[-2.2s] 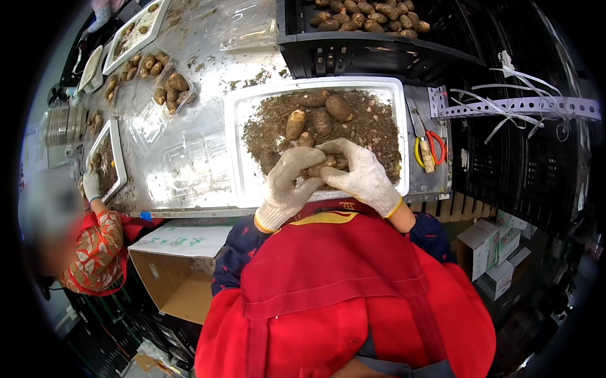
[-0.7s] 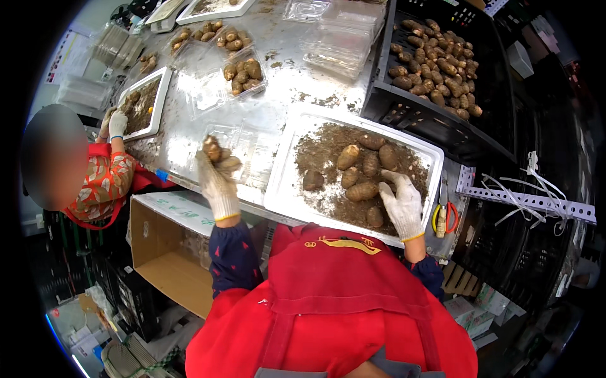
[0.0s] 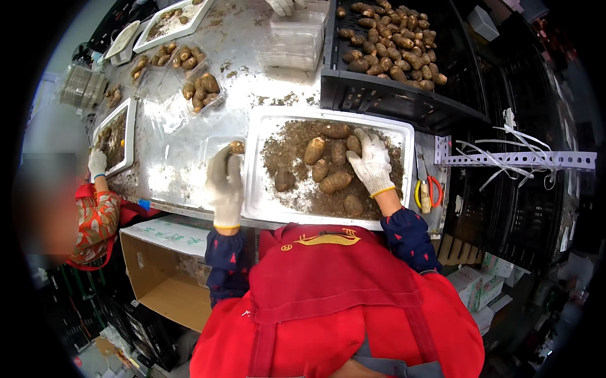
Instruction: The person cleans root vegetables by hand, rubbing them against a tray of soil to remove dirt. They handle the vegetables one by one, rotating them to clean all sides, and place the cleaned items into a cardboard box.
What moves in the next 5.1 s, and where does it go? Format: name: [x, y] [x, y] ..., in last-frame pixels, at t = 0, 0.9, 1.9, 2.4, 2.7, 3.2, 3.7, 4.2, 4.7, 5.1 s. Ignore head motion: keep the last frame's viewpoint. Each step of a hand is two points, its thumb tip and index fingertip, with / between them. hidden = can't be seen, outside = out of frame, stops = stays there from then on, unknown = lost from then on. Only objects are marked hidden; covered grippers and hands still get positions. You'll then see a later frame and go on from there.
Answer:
oval brown taro: [314, 150] [327, 169] [328, 168] [313, 170] [324, 175] [328, 179] [329, 179] [326, 181] [313, 179] [318, 183]
left hand: [238, 157]/[233, 149] [313, 163]/[328, 168] [315, 167]/[310, 153] [292, 160]/[307, 154] [313, 171]/[312, 158] [308, 168]/[312, 166] [304, 165]/[321, 182] [318, 191]/[315, 184] [292, 159]/[320, 188] [300, 167]/[324, 184]
right hand: [350, 153]/[358, 130] [324, 163]/[331, 141] [324, 182]/[335, 154] [349, 181]/[340, 163] [333, 184]/[334, 159] [328, 185]/[327, 163] [322, 191]/[328, 155] [334, 160]/[330, 160] [325, 172]/[317, 160] [333, 178]/[318, 169]

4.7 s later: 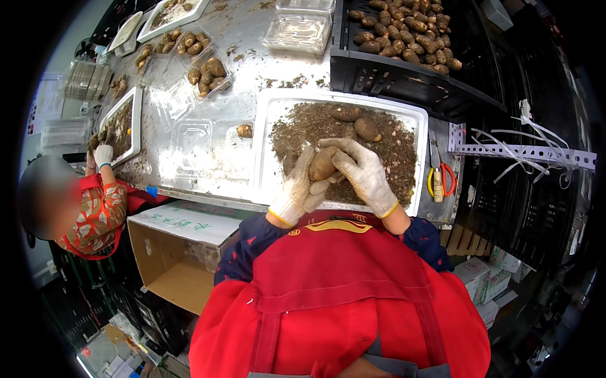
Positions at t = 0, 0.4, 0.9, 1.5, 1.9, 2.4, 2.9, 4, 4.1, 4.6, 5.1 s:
oval brown taro: [323, 163] [327, 169] [327, 175] [326, 177] [246, 144] [228, 129] stops
stubby ridged taro: hidden hidden hidden hidden [364, 192] [364, 189] [353, 164] [341, 177] stops
left hand: [301, 142]/[330, 172] [310, 151]/[335, 169] [315, 171]/[320, 173] [311, 160]/[324, 178] [231, 145]/[260, 150] [258, 142]/[277, 146] [335, 155]/[348, 160] [331, 170]/[334, 166] [329, 169]/[333, 164] [327, 165]/[335, 167] [334, 171]/[337, 168]
right hand: [336, 157]/[327, 144] [344, 163]/[328, 153] [346, 171]/[331, 160] [343, 175]/[334, 163] [369, 159]/[367, 149] [358, 200]/[366, 181] [353, 178]/[357, 145] [350, 175]/[345, 162] [354, 176]/[346, 164] [351, 178]/[346, 164] [346, 180]/[344, 164]

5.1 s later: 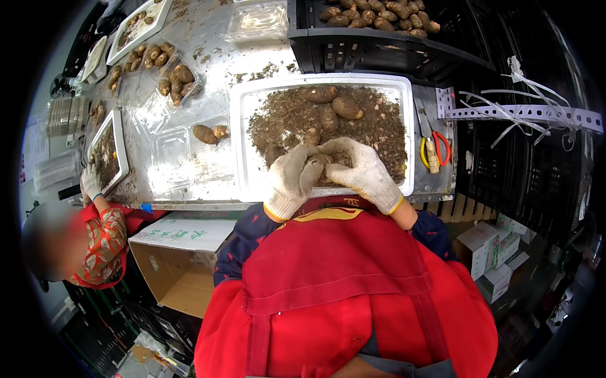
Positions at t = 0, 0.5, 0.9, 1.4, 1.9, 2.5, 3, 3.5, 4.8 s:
stubby ridged taro: [321, 165] [316, 163] [328, 152] [375, 15] hidden hidden hidden hidden hidden
plump taro with pale end: [347, 108] [347, 108] [347, 108] [347, 108] [346, 110] [321, 144] [316, 145] [318, 150] [318, 152]
left hand: [314, 158]/[318, 155] [298, 148]/[314, 152] [301, 146]/[310, 139] [289, 141]/[298, 135] [300, 146]/[307, 142] [294, 141]/[320, 134] [315, 156]/[305, 131] [326, 166]/[310, 132] [324, 165]/[310, 137]
right hand: [329, 166]/[325, 149] [333, 163]/[329, 143] [327, 165]/[327, 132] [396, 40]/[398, 25] [343, 120]/[349, 95] [325, 162]/[322, 130] [332, 156]/[328, 123] [330, 159]/[328, 130] [342, 147]/[332, 136]

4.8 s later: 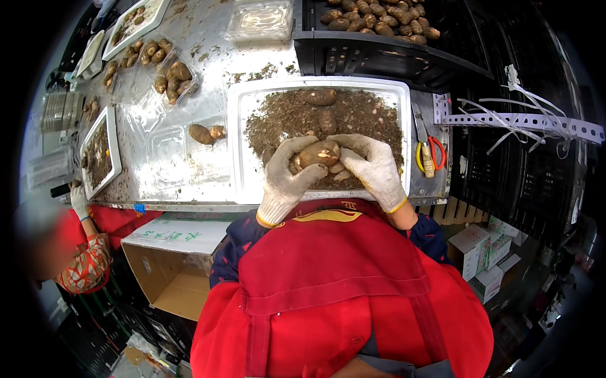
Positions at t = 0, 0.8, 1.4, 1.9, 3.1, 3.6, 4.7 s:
left hand: [323, 169]/[309, 139] [317, 166]/[310, 141] [315, 170]/[316, 152] [313, 172]/[310, 149] [312, 179]/[306, 146] [291, 149]/[308, 137] [312, 171]/[313, 155]
right hand: [342, 151]/[332, 140] [338, 162]/[332, 134] [342, 162]/[333, 145] [339, 163]/[329, 146] [345, 162]/[328, 149] [348, 148]/[341, 134] [334, 155]/[329, 145]

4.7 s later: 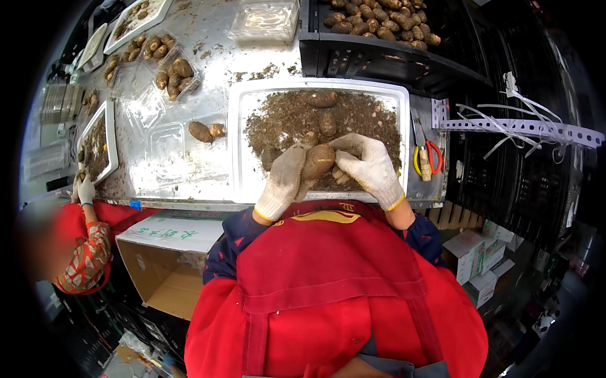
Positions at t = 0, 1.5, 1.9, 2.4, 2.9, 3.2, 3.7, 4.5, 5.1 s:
plump taro with pale end: [317, 162] [320, 162] [328, 151] [320, 157] [345, 131] [332, 131] [334, 145] [334, 152] [312, 126]
left hand: [311, 172]/[312, 156] [305, 143]/[326, 157] [323, 142]/[326, 126] [321, 134]/[324, 143] [346, 146]/[336, 117] [345, 151]/[331, 121] [339, 158]/[330, 134] [343, 175]/[337, 162] [292, 126]/[323, 119]
right hand: [334, 156]/[329, 147] [331, 164]/[333, 127] [329, 141]/[325, 121] [326, 151]/[318, 121] [363, 116]/[339, 113] [352, 124]/[347, 109] [337, 128]/[332, 105] [343, 143]/[334, 119] [343, 128]/[339, 108]

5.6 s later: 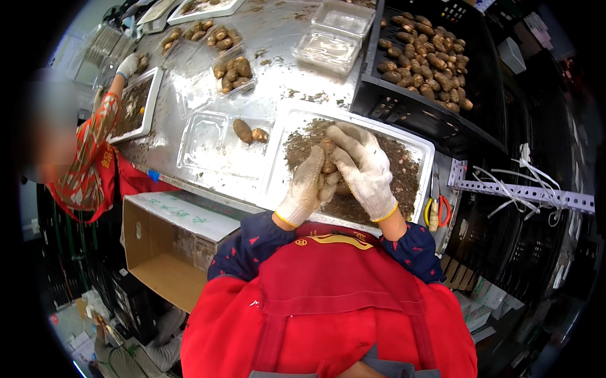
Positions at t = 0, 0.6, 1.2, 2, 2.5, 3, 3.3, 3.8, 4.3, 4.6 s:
plump taro with pale end: [328, 155] [308, 148] [327, 169] [333, 159] [335, 161] [322, 163] [255, 152] [251, 157] stops
left hand: [311, 145]/[335, 160] [291, 145]/[326, 143] [326, 172]/[339, 162] [335, 172]/[342, 161] [334, 179]/[343, 168] [305, 166]/[326, 160] [244, 158]/[261, 150] [309, 168]/[316, 170] [342, 185]/[346, 168] [340, 192]/[340, 161]
right hand: [336, 157]/[335, 135] [337, 159]/[342, 136] [343, 156]/[334, 142] [341, 155]/[336, 143] [339, 158]/[335, 147] [345, 152]/[339, 140] [377, 153]/[371, 146] [354, 197]/[357, 175] [354, 195]/[370, 162] [356, 190]/[366, 157]

